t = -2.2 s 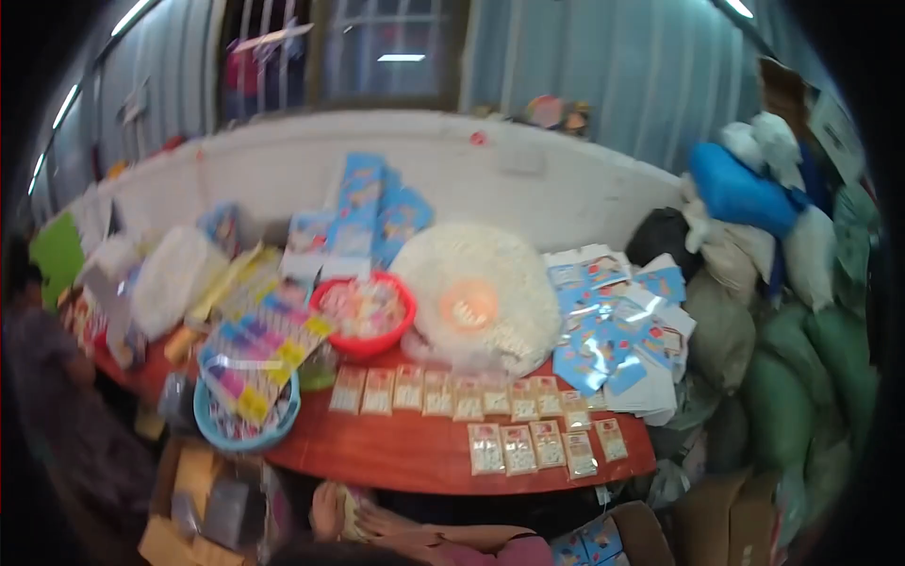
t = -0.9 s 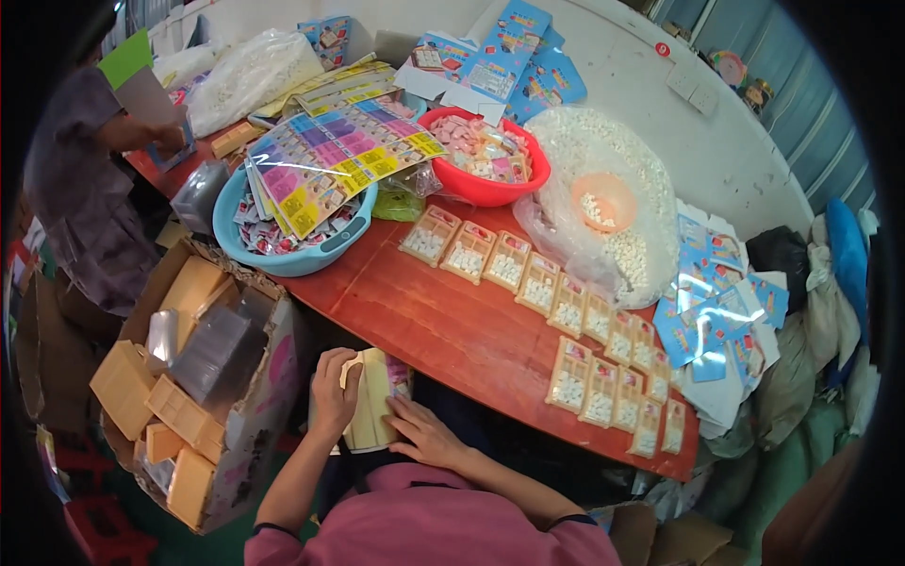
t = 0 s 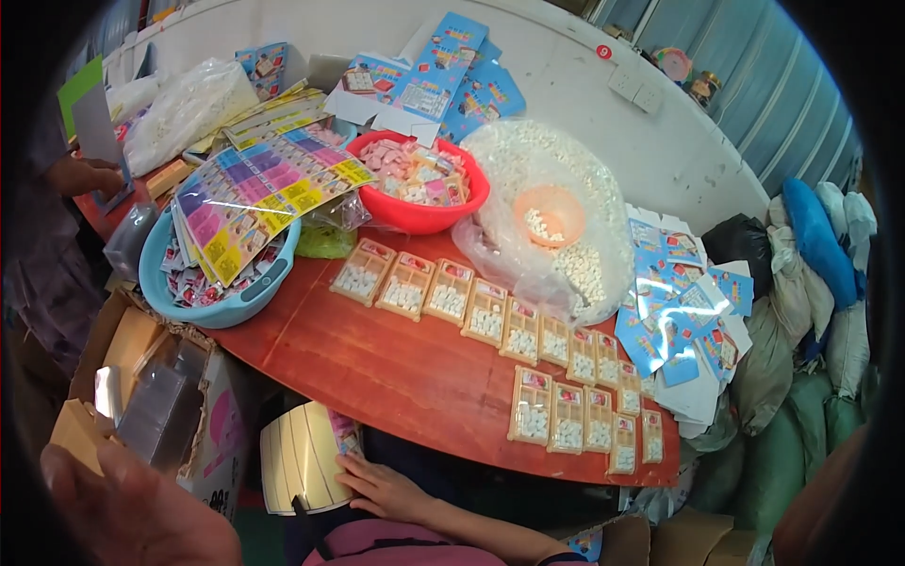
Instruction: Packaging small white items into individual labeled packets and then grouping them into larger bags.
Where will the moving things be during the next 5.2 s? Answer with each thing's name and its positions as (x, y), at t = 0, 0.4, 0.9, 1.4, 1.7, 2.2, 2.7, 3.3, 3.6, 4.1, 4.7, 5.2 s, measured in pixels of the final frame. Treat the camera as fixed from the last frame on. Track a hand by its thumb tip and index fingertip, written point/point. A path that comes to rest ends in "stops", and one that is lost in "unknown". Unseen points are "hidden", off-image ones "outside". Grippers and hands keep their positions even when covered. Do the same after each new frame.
tan candy tray: (363, 272) (363, 272) (363, 272) (368, 267) (366, 281) (336, 349) stops
pale yellow sticker backing sheet: (308, 457) (312, 450) (314, 454) (314, 454) (314, 454) (314, 454) (314, 454) (314, 454) (315, 457) (302, 482) (297, 488) (305, 483)
pink label strip: (344, 432) (345, 425) (349, 450) (349, 450) (349, 450) (349, 450) (349, 450) (349, 450) (349, 450) (349, 450) (334, 470) (387, 505)
right hand: (354, 501)/(339, 470) (359, 496)/(348, 469) (402, 342)/(404, 328) (379, 249)/(389, 238) (375, 262)/(381, 256) (341, 330)/(343, 307) (599, 532)/(592, 508) outside/(593, 564) (389, 459)/(380, 438) (350, 469)/(341, 453) (324, 438)/(306, 422) (428, 506)/(436, 501)

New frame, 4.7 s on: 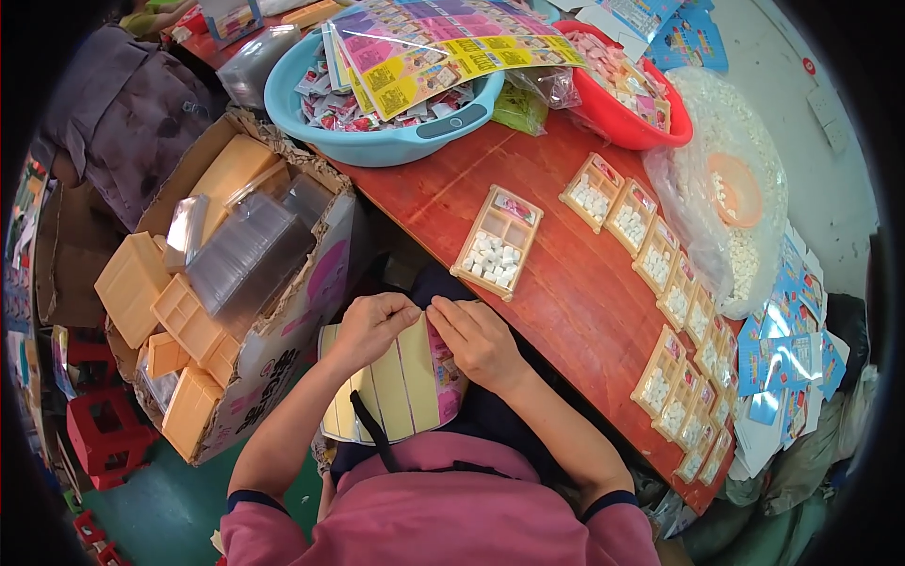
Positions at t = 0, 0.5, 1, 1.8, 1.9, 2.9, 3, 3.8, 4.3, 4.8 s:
tan candy tray: (498, 242) (498, 242) (498, 242) (498, 242) (498, 242) (498, 242) (498, 242) (458, 294) stops
pale yellow sticker backing sheet: (392, 379) (402, 375) (418, 349) (428, 364) stops
pink label strip: (444, 371) (499, 436) (502, 409) (508, 397) (509, 391) (509, 234) (509, 235) (458, 285) stops
left hand: (414, 312)/(409, 312) (408, 316)/(403, 315) (447, 387)/(471, 355) (467, 294)/(480, 239) (472, 294)/(484, 243) (472, 210)/(465, 198) (474, 210)/(467, 199) (410, 275)/(403, 270) (424, 281)/(429, 278) (436, 279)/(443, 285)
right hand: (447, 332)/(436, 308) (543, 452)/(556, 450) (576, 391)/(598, 374) (582, 366)/(597, 346) (583, 365)/(598, 344) (544, 241)/(567, 248) (545, 242)/(568, 250) (498, 281)/(522, 270) stops

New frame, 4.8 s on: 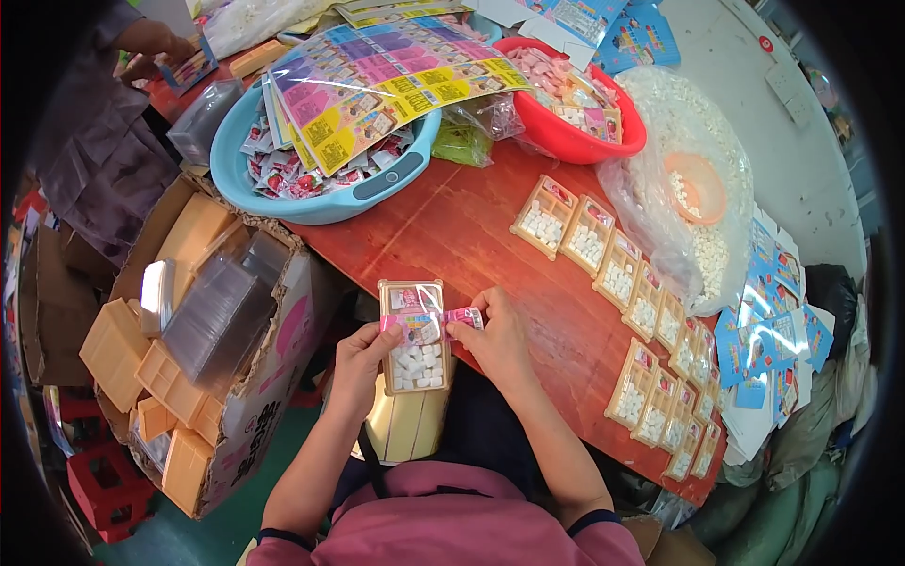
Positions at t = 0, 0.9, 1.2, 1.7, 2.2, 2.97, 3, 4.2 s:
tan candy tray: (416, 337) (468, 323) (480, 277) (586, 77) (566, 93) hidden hidden hidden
tan candy tray: (544, 215) (544, 215) (544, 215) (544, 215) (542, 212) (480, 273) (493, 282) (485, 287)
pale yellow sticker backing sheet: (406, 420) (406, 420) (406, 420) (406, 420) (406, 420) (406, 420) (406, 420) (392, 397)
pink label strip: (421, 327) (470, 320) (484, 280) (600, 69) hidden hidden hidden hidden
left hand: (395, 327)/(404, 330) (437, 300)/(468, 295) (452, 274)/(471, 266) (469, 278)/(465, 258) (467, 294)/(462, 280) (417, 284)/(418, 255) (415, 284)/(417, 254) (397, 367)/(404, 331)
right hand: (455, 322)/(477, 312) (479, 308)/(489, 302) (499, 320)/(497, 300) (585, 114)/(581, 119) (528, 233)/(535, 207) (458, 317)/(470, 285) (460, 324)/(477, 292) (500, 408)/(519, 387)

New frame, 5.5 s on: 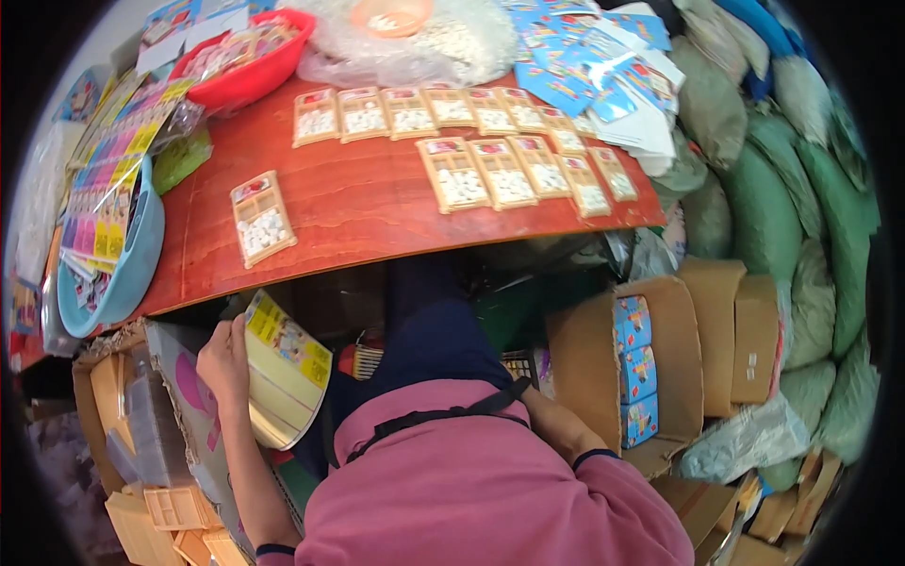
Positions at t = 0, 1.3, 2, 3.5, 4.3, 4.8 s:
tan candy tray: (262, 218) (262, 218) (262, 218) (262, 218) (299, 219) (321, 220)
pale yellow sticker backing sheet: (283, 371) (361, 393) (357, 374) (367, 365) (353, 354) (364, 354)
yellow label strip: (286, 341) hidden (361, 350) (386, 327) (391, 320) (391, 320)
yellow label strip: (298, 333) hidden (380, 331) (392, 317) hidden hidden
left hand: (237, 317)/(235, 332) (318, 339)/(309, 344) (298, 344)/(294, 358) (334, 291)/(330, 308) (348, 280)/(336, 300) (361, 286)/(343, 303)
right hand: (476, 346)/(463, 351) (517, 383)/(508, 397) (510, 310)/(498, 323) (421, 262)/(411, 246) unknown

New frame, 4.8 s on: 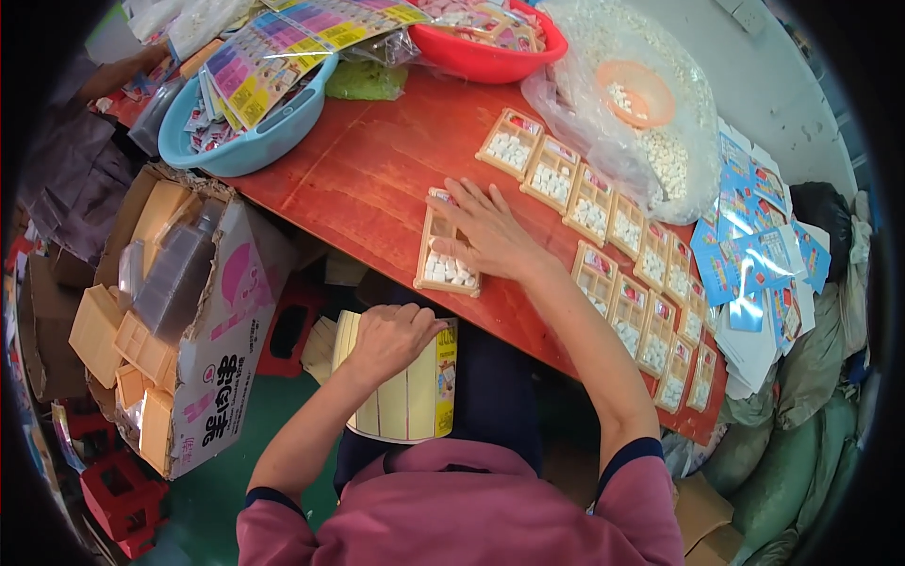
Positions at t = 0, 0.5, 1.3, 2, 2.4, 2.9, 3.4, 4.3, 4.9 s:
tan candy tray: (451, 243) (454, 240) (454, 240) (454, 240) (454, 240) (454, 240) (408, 288) (415, 290) (426, 315)
pale yellow sticker backing sheet: (400, 379) (389, 383) (377, 357) (403, 380) stops
yellow label strip: (445, 378) (422, 375) (466, 394) (497, 289) (469, 233) (468, 236) (414, 281) (422, 282) (418, 308)
left hand: (441, 325)/(416, 328) (389, 320)/(384, 323) (385, 302)/(378, 308) (369, 259)/(403, 240) (415, 211)/(410, 202) (421, 220)/(412, 208) (360, 282)/(349, 278) (394, 285)/(391, 287) (422, 280)/(442, 283)
right hand: (436, 244)/(434, 198) (424, 338)/(419, 321) (508, 399)/(523, 396) (567, 276)/(585, 269) (515, 232)/(535, 228) (504, 234)/(529, 232) (452, 270)/(476, 252) (456, 262)/(476, 249) (426, 298)/(449, 273)

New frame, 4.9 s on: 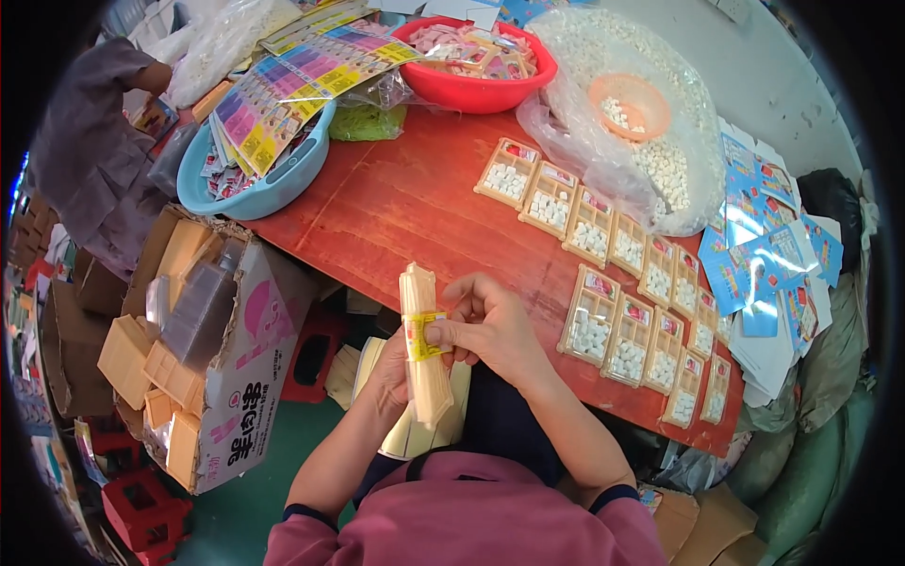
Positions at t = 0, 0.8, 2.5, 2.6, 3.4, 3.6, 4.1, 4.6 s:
tan candy tray: (424, 344) (447, 241) hidden hidden hidden hidden hidden (472, 62)
pale yellow sticker backing sheet: (419, 417) (419, 417) (401, 411) (400, 410) (396, 414) (397, 416) (380, 393) (422, 397)
yellow label strip: (423, 337) (442, 228) hidden hidden hidden hidden hidden (474, 56)
yellow label strip: hidden hidden hidden hidden (440, 408) (437, 402) (602, 392) (539, 381)
left hand: (425, 311)/(444, 312) (403, 258)/(412, 244) (404, 359)/(400, 354) (395, 357)/(391, 354) (401, 352)/(396, 350) (403, 352)/(398, 352) (415, 340)/(414, 334) (475, 297)/(486, 270)
right hand: (424, 328)/(447, 304) (473, 244)/(467, 235) (462, 387)/(462, 368) (456, 390)/(456, 369) (431, 364)/(418, 340) (436, 368)/(423, 349) (624, 373)/(637, 375) (597, 342)/(614, 335)

